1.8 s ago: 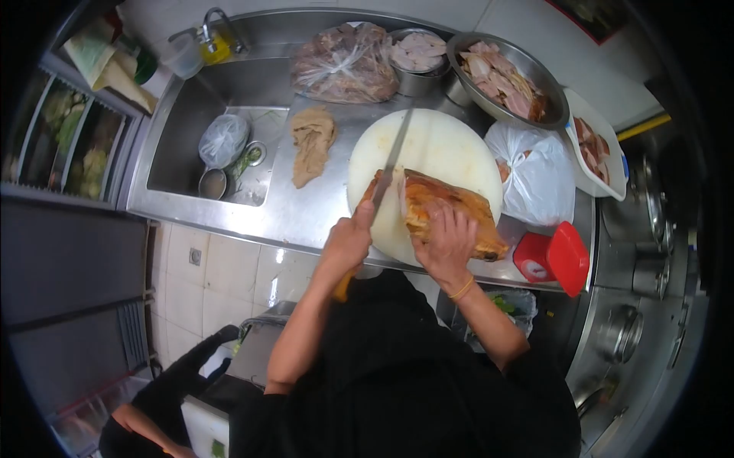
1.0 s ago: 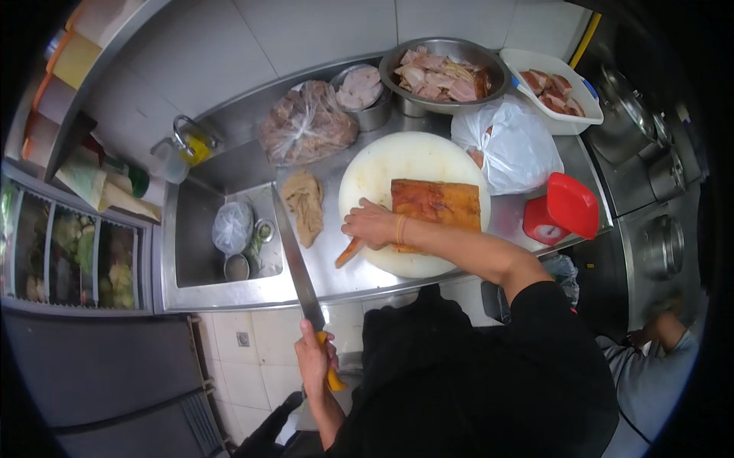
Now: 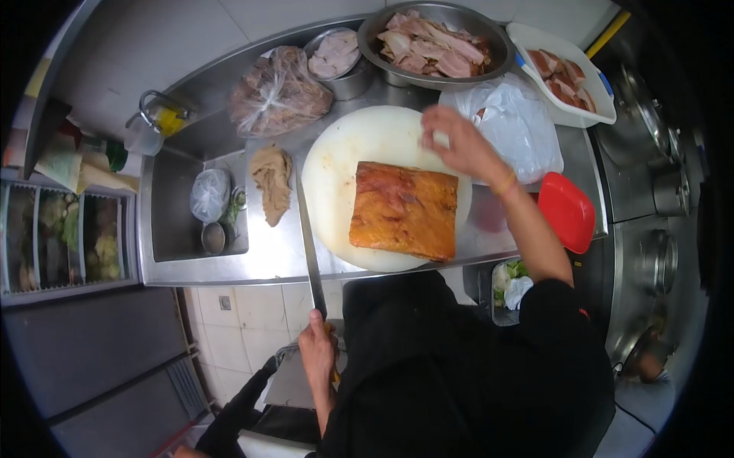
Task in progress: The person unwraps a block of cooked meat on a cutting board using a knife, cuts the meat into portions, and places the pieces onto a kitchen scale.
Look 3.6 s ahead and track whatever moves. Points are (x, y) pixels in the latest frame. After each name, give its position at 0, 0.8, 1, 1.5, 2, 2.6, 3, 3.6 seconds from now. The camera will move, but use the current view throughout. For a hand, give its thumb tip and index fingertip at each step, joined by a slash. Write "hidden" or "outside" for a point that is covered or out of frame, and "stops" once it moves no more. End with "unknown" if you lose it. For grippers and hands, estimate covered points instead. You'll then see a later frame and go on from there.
long knife with yellow handle: (312, 263) (310, 255) (357, 236) (379, 226) (381, 222) (383, 218) (386, 211) (388, 208)
golden-brown block of cooked meat: (404, 211) (387, 206) stops
left hand: (311, 310)/(334, 333) (299, 303)/(319, 327) (330, 294)/(336, 318) (355, 277)/(348, 308) (357, 274)/(352, 299) (358, 268)/(352, 303) (359, 274)/(349, 303) (366, 262)/(357, 288)
right hand: (423, 148)/(425, 134) (397, 257)/(411, 196) (400, 243)/(416, 196) (439, 159)/(443, 160) (427, 140)/(427, 139) (387, 122)/(387, 124) (362, 148)/(354, 134) (364, 146)/(356, 127)

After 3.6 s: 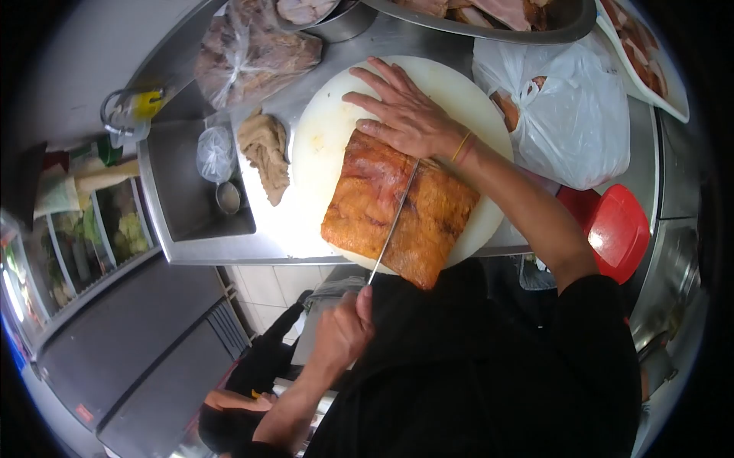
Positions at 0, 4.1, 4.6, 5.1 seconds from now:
long knife with yellow handle: (396, 220) (392, 236) (396, 220) (400, 210)
left hand: (367, 289)/(359, 311) (369, 273)/(372, 285) (374, 277)/(360, 291) (373, 273)/(364, 288)

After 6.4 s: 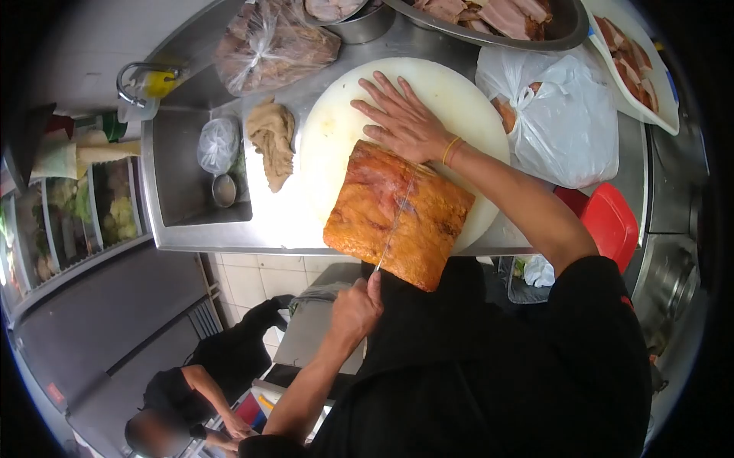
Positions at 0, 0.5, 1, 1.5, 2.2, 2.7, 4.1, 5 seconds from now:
long knife with yellow handle: (398, 214) (398, 215) (378, 183) (366, 130) (295, 208) (325, 243) (346, 246) (351, 233)
golden-brown block of cooked meat: (398, 215) (398, 215) (421, 233) (408, 211) (408, 196) (406, 216) (421, 201) (419, 204)
reddish-orange half block of meat: hidden hidden (351, 169) (326, 126) stops
left hand: (376, 273)/(368, 294) (372, 279)/(363, 298) (336, 233)/(318, 249) (322, 174)/(303, 189) (279, 265)/(299, 281) (305, 293)/(318, 305) (325, 307)/(328, 319) (327, 299)/(325, 316)
right hand: (366, 131)/(356, 99) (372, 124)/(372, 85) (450, 250)/(406, 223) (424, 240)/(417, 185) (402, 230)/(411, 172) (411, 249)/(411, 197) (387, 211)/(394, 169) (385, 211)/(390, 167)

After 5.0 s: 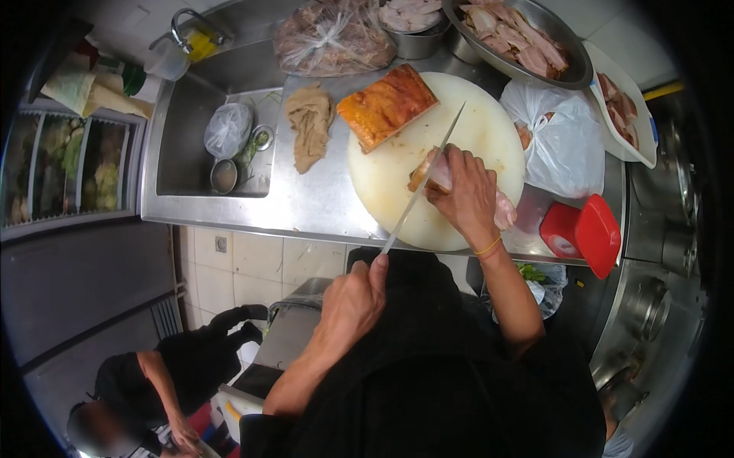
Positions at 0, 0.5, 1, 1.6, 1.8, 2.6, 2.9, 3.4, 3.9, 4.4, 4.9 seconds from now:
long knife with yellow handle: (415, 195) (421, 182) (435, 152) (406, 200) (413, 188) (420, 174) (404, 202) (391, 216) (393, 211) (397, 206) (387, 222)
golden-brown block of cooked meat: (461, 189) (462, 187) (463, 188) (460, 188) (462, 186) (463, 184) (464, 187) (460, 192) (459, 190) (460, 187) (482, 177)
left hand: (382, 258)/(366, 285) (386, 240)/(372, 268) (408, 199)/(394, 230) (375, 253)/(362, 280) (386, 239)/(369, 264) (393, 230)/(376, 227) (373, 258)/(363, 256) (360, 266)/(350, 297) (367, 262)/(352, 289) (363, 264)/(351, 293) (346, 285)/(336, 308)
right hand: (432, 191)/(447, 150) (436, 190)/(444, 153) (435, 190)/(442, 155) (433, 191)/(442, 151) (433, 189)/(443, 150) (432, 184)/(446, 147) (433, 186)/(445, 149) (433, 188)/(444, 151) (435, 188)/(447, 150) (442, 181)/(455, 144) (469, 155)/(472, 141)

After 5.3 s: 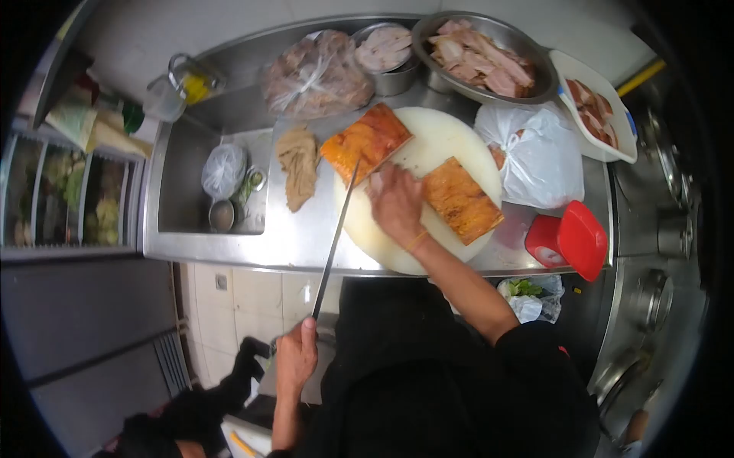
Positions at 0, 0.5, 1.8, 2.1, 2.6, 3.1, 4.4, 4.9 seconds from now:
long knife with yellow handle: (333, 252) (331, 246) (344, 253) (359, 241) (343, 261) (332, 266) (372, 258) (371, 255)
golden-brown block of cooked meat: (461, 200) (461, 200) (461, 200) (461, 200) (448, 205) (424, 208) (431, 229) (429, 230)
pinkish meat end slice: (378, 183) (387, 209) hidden hidden hidden hidden hidden hidden
left hand: (307, 318)/(311, 339) (313, 311)/(323, 337) (316, 305)/(322, 327) (321, 295)/(322, 318) (315, 313)/(315, 332) (314, 320)/(318, 336) (338, 320)/(334, 339) (333, 312)/(321, 332)
right hand: (376, 192)/(384, 169) (381, 213)/(381, 191) (478, 295)/(475, 288) (537, 313)/(542, 298) (464, 251)/(474, 229) (413, 232)/(407, 189) (409, 234)/(414, 206) (406, 233)/(414, 207)

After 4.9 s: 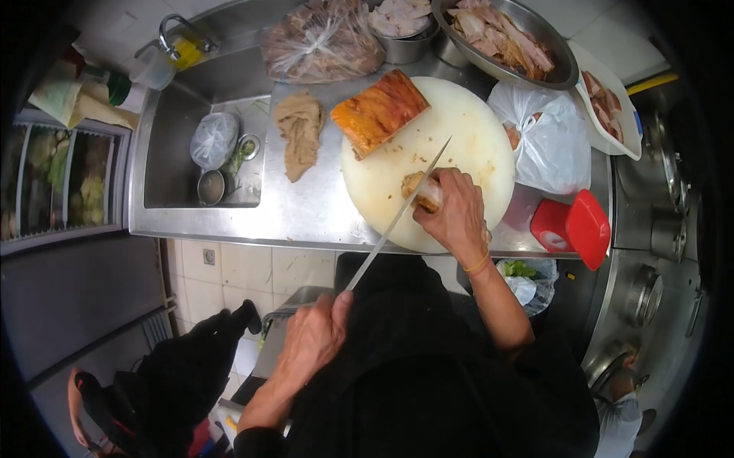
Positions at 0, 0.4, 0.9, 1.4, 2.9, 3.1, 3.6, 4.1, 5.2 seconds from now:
long knife with yellow handle: (388, 231) (390, 226) (398, 211) (435, 156) (397, 201) (403, 196) (358, 218) (376, 207) (440, 204)
golden-brown block of cooked meat: (445, 206) (444, 208) (446, 207) (446, 207) (440, 216) (440, 216) (440, 216) (459, 174) (440, 191)
small browned meat trimming: hidden hidden hidden (413, 176) (366, 173) (361, 179) hidden hidden hidden
left hand: (346, 294)/(331, 316) (346, 290)/(330, 312) (356, 273)/(341, 294) (394, 210)/(377, 239) (368, 241)/(347, 266) (365, 244)/(346, 267) (332, 272)/(327, 298) (345, 269)/(342, 293) (407, 262)/(393, 288)
right hand: (423, 209)/(434, 181) (424, 208)/(433, 180) (425, 206)/(432, 176) (426, 204)/(434, 175) (371, 182)/(380, 167) (360, 179)/(375, 166) (510, 107)/(522, 82) (489, 188)/(488, 163) (481, 203)/(478, 169)

